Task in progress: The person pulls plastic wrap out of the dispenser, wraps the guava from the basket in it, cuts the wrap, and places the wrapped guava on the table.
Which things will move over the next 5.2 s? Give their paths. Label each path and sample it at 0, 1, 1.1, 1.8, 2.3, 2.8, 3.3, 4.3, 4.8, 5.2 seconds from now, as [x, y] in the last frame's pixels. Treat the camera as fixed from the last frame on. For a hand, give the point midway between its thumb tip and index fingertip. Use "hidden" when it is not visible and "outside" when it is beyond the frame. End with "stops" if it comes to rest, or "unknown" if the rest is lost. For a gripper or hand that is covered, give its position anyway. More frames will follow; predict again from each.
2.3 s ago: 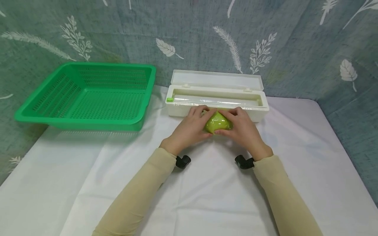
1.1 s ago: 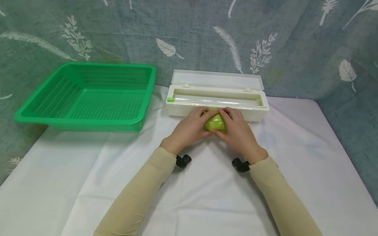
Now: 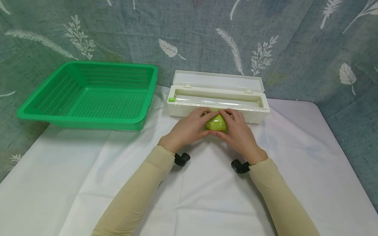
left hand: [208, 122] [208, 122] [208, 122] [209, 124] [209, 124] [209, 123] [208, 122] [174, 95] stops

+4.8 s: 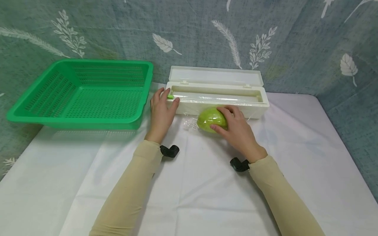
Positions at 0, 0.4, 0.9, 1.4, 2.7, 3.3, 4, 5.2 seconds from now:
small green slide cutter: [171, 96] [173, 97] [175, 97] [179, 97] [182, 98] [185, 98] stops
left hand: [167, 94] [169, 93] [170, 93] [173, 94] [172, 98] [174, 98] [175, 99] [178, 99]

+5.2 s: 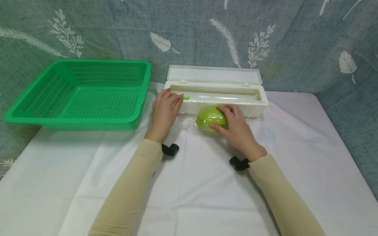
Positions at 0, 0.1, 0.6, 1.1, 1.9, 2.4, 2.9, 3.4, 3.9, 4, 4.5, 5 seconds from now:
small green slide cutter: [186, 97] [186, 97] [188, 97] [189, 97] [193, 98] [194, 98] [196, 98] [199, 98] [200, 98] stops
left hand: [176, 98] [176, 98] [178, 99] [179, 100] [182, 100] [183, 100] [185, 101] [187, 103] [189, 104] stops

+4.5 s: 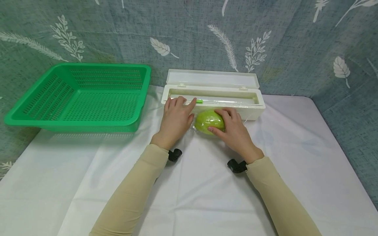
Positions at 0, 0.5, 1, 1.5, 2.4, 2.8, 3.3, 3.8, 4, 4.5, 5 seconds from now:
left hand: [188, 108] [188, 108] [188, 108] [192, 107] [193, 108] [194, 108] [196, 110] stops

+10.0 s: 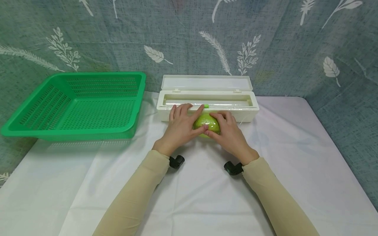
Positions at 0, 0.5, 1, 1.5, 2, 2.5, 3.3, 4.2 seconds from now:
left hand: [199, 116] [198, 116] [200, 116] [203, 113] [204, 113] stops

